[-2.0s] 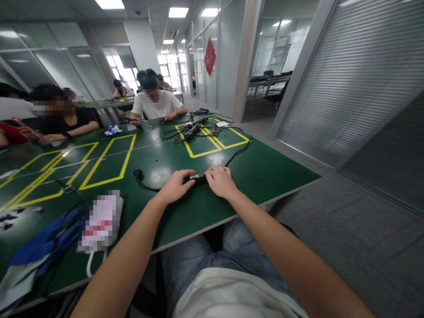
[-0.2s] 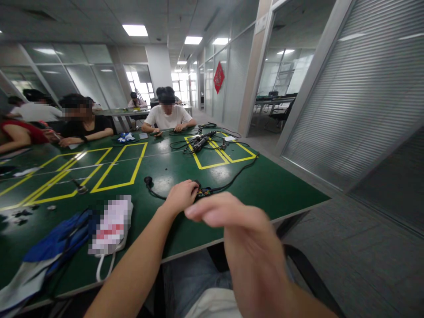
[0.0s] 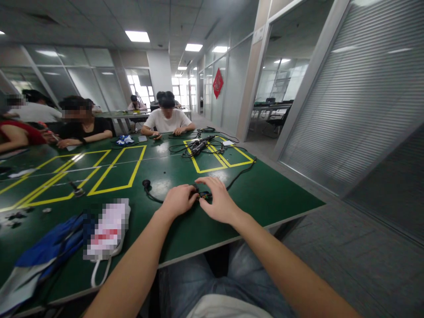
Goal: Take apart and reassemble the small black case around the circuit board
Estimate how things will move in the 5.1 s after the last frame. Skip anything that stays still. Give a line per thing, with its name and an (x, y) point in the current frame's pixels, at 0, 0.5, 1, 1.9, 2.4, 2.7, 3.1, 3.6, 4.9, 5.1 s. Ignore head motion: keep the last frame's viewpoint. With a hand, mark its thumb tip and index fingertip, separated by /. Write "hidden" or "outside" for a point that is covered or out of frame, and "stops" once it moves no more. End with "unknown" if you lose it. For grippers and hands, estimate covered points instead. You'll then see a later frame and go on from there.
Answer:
black case cover with white label: (194, 186) (194, 186) (194, 186) (194, 186) (194, 186) (194, 186) (194, 186) (194, 186) (203, 194) (202, 195)
left hand: (196, 195)/(195, 196) (199, 201)/(196, 198) (200, 199)/(199, 196) (200, 198)/(197, 197) (199, 201)/(200, 199) (188, 206)/(198, 195) (184, 201)/(194, 199) (187, 200)/(194, 200) (201, 199)/(205, 193) (201, 200)/(205, 193)
right hand: (201, 200)/(193, 186) (199, 205)/(197, 190) (200, 204)/(197, 188) (204, 205)/(200, 183) (206, 203)/(202, 187) (210, 202)/(204, 188) (215, 198)/(208, 195) (213, 197)/(206, 196) (218, 196)/(207, 190) (217, 198)/(206, 192)

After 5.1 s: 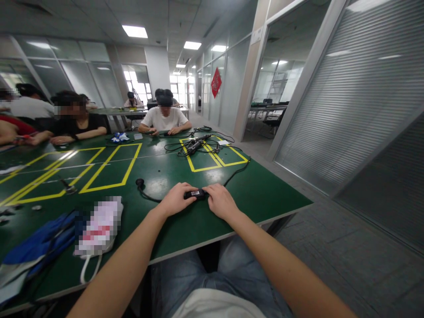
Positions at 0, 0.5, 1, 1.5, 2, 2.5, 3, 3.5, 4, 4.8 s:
black case cover with white label: (195, 193) (196, 195) (195, 193) (195, 194) (195, 192) (196, 194) (196, 194) (195, 190) (181, 190) (180, 186)
left hand: (195, 198)/(199, 192) (196, 198)/(199, 192) (196, 196)/(199, 191) (194, 199)/(198, 192) (195, 197)/(198, 192) (195, 199)/(199, 192) (196, 203)/(199, 195) (194, 200)/(195, 182) (179, 198)/(181, 192) (189, 198)/(183, 203)
right hand: (211, 196)/(201, 190) (207, 198)/(200, 191) (203, 200)/(200, 191) (201, 201)/(199, 189) (201, 200)/(199, 188) (201, 201)/(199, 188) (200, 205)/(198, 194) (201, 209)/(197, 196) (199, 213)/(198, 203) (197, 207)/(197, 198)

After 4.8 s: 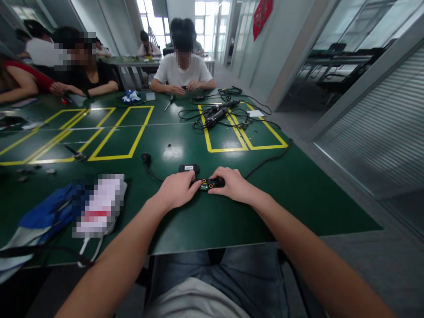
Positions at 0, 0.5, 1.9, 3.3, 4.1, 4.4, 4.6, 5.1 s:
black case cover with white label: (189, 168) (189, 168) (189, 168) (207, 177) (207, 177) (207, 177) (206, 178) (194, 167)
left hand: (200, 182)/(193, 186) (202, 173)/(204, 171) (192, 180)/(195, 182) (206, 184)/(210, 172) (207, 184)/(209, 174) (209, 183)/(210, 174) (209, 180)/(209, 174) (197, 167)/(196, 161)
right hand: (208, 193)/(209, 183) (207, 186)/(209, 174) (220, 182)/(213, 181) (212, 176)/(209, 171) (210, 175)/(209, 174) (213, 178)/(210, 171) (211, 185)/(209, 170) (210, 184)/(211, 164)

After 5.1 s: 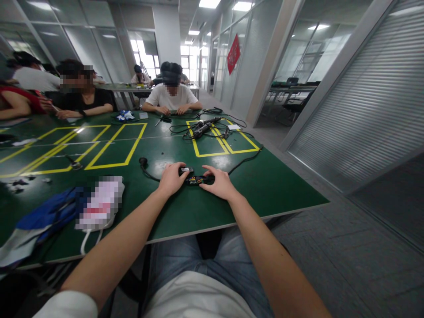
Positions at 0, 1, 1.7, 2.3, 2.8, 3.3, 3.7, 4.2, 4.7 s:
left hand: (187, 171)/(187, 166) (195, 181)/(194, 175) (192, 178)/(195, 168) (185, 178)/(190, 169) (190, 178)/(192, 175) (187, 181)/(190, 178) (184, 180)/(188, 180) (183, 180)/(187, 180) (188, 179)/(189, 181)
right hand: (200, 186)/(199, 167) (198, 184)/(198, 178) (197, 184)/(197, 177) (196, 185)/(199, 176) (197, 186)/(198, 177) (199, 186)/(198, 177) (211, 182)/(205, 178) (211, 181)/(205, 181) (209, 181)/(204, 183)

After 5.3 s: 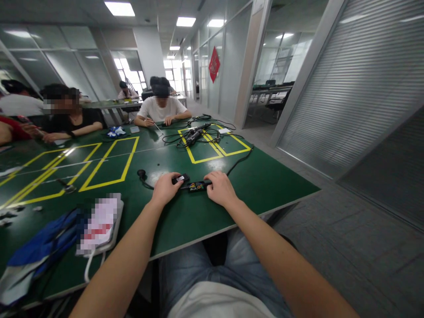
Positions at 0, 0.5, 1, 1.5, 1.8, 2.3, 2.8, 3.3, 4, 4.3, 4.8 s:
black case cover with white label: (181, 178) (198, 183) (196, 183) (196, 184) (196, 183) (196, 184) (197, 184) (198, 184) (197, 183) (195, 180) (179, 177)
left hand: (182, 180)/(181, 176) (197, 186)/(199, 181) (197, 187)/(198, 182) (197, 188)/(198, 181) (197, 188)/(198, 182) (197, 189)/(199, 182) (197, 186)/(199, 181) (197, 188)/(199, 182) (196, 187)/(199, 182) (194, 184)/(196, 179) (179, 179)/(179, 176)
right hand: (211, 185)/(203, 182) (212, 183)/(202, 178) (203, 180)/(200, 180) (203, 182)/(201, 182) (203, 182)/(199, 181) (203, 182)/(200, 182) (200, 190)/(198, 178) stops

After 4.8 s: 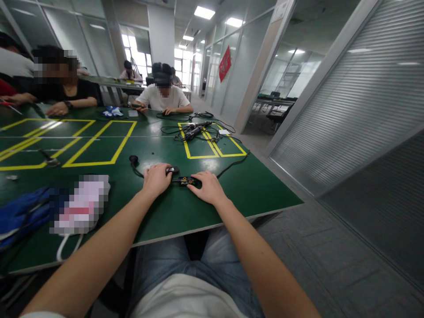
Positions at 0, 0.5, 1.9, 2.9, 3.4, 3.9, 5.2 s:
black case cover with white label: (172, 170) (175, 171) (172, 171) (172, 171) (171, 173) (186, 174) (187, 180)
left hand: (171, 172)/(172, 169) (179, 177)/(175, 183) (180, 178)/(176, 185) (175, 183)/(179, 184) (176, 178)/(179, 179) (186, 177)/(190, 172) (188, 185)/(192, 179)
right hand: (188, 186)/(189, 178) (188, 186)/(189, 179) (189, 187)/(189, 178) (202, 184)/(195, 184) (200, 184)/(194, 183) (202, 186)/(194, 175) (195, 178)/(191, 176)

